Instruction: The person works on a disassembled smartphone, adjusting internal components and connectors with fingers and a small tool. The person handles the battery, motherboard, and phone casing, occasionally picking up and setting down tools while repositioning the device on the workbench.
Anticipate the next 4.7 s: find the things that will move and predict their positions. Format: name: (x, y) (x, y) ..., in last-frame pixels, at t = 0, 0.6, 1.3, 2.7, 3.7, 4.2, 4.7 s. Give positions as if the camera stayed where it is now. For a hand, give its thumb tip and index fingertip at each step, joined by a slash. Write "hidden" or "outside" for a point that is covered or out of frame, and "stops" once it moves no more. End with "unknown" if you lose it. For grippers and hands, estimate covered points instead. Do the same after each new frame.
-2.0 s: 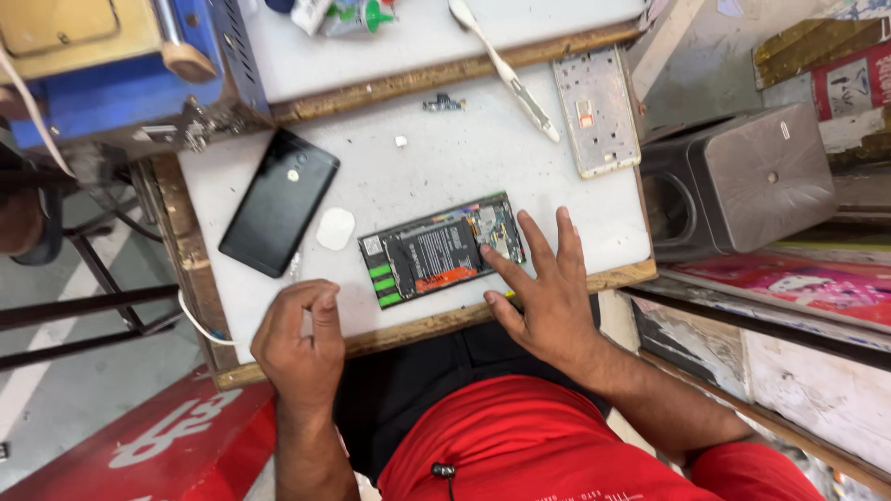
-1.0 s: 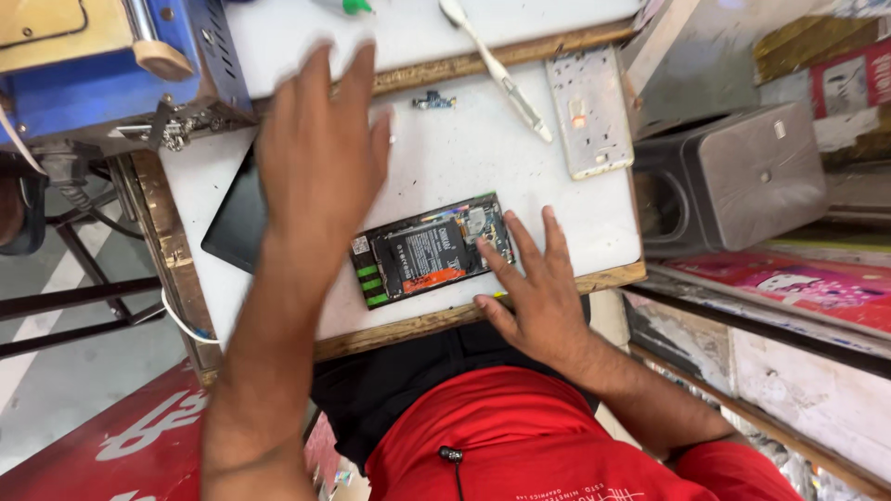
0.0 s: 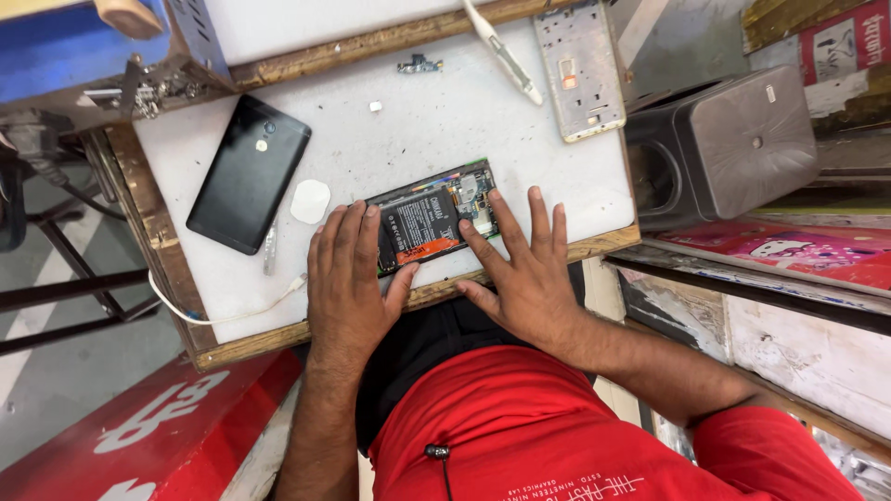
left hand: (415, 268)/(373, 209) (422, 270)/(399, 210) (416, 273)/(378, 212) (411, 278)/(395, 191) (403, 289)/(367, 219) (406, 284)/(368, 221) (405, 279)/(371, 223)
right hand: (459, 289)/(463, 226) (458, 290)/(464, 224) (463, 291)/(465, 233) (456, 284)/(462, 219) (473, 284)/(484, 225) (469, 287)/(470, 247) (465, 279)/(468, 234)

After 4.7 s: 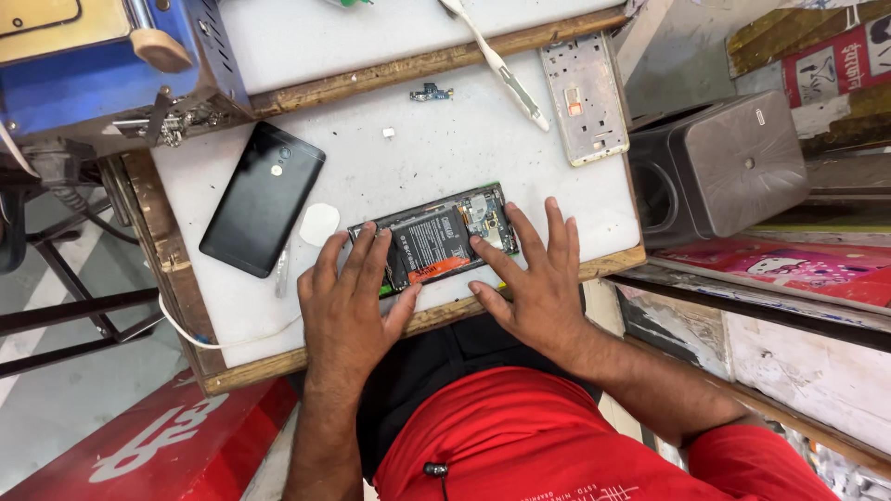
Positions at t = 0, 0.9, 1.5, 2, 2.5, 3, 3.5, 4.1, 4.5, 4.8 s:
left hand: (416, 289)/(385, 235) (413, 287)/(384, 232) (414, 294)/(383, 239) (423, 292)/(389, 234) (422, 293)/(386, 235) (420, 291)/(387, 234) (420, 291)/(387, 234) (288, 259)/(271, 257) (351, 276)/(347, 290) outside
right hand: (474, 289)/(477, 245) (471, 292)/(474, 240) (485, 305)/(486, 255) (467, 334)/(497, 306) (471, 330)/(491, 293) (462, 315)/(469, 261) (469, 311)/(470, 253) (474, 302)/(472, 257) stops

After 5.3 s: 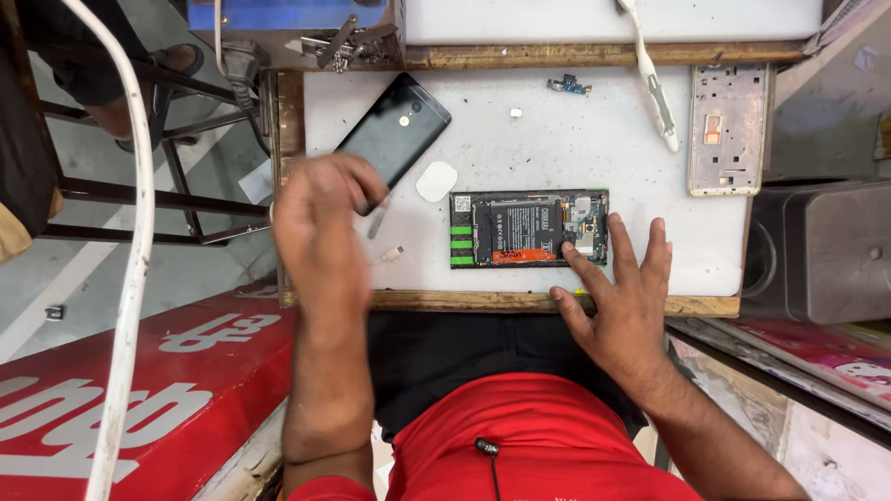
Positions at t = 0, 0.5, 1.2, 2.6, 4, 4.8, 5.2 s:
small flat metal blade tool: (338, 40) (305, 38) (345, 88) stops
left hand: (335, 174)/(358, 196) (325, 50)/(297, 49) (476, 234)/(461, 200) (481, 264)/(468, 219) (541, 267)/(562, 237) (558, 260)/(572, 226) (557, 262)/(572, 227)
right hand: (556, 293)/(565, 251) (558, 294)/(568, 252) (553, 296)/(566, 249) (618, 269)/(620, 271) (565, 283)/(572, 250) (558, 288)/(572, 250) (556, 289)/(573, 252)

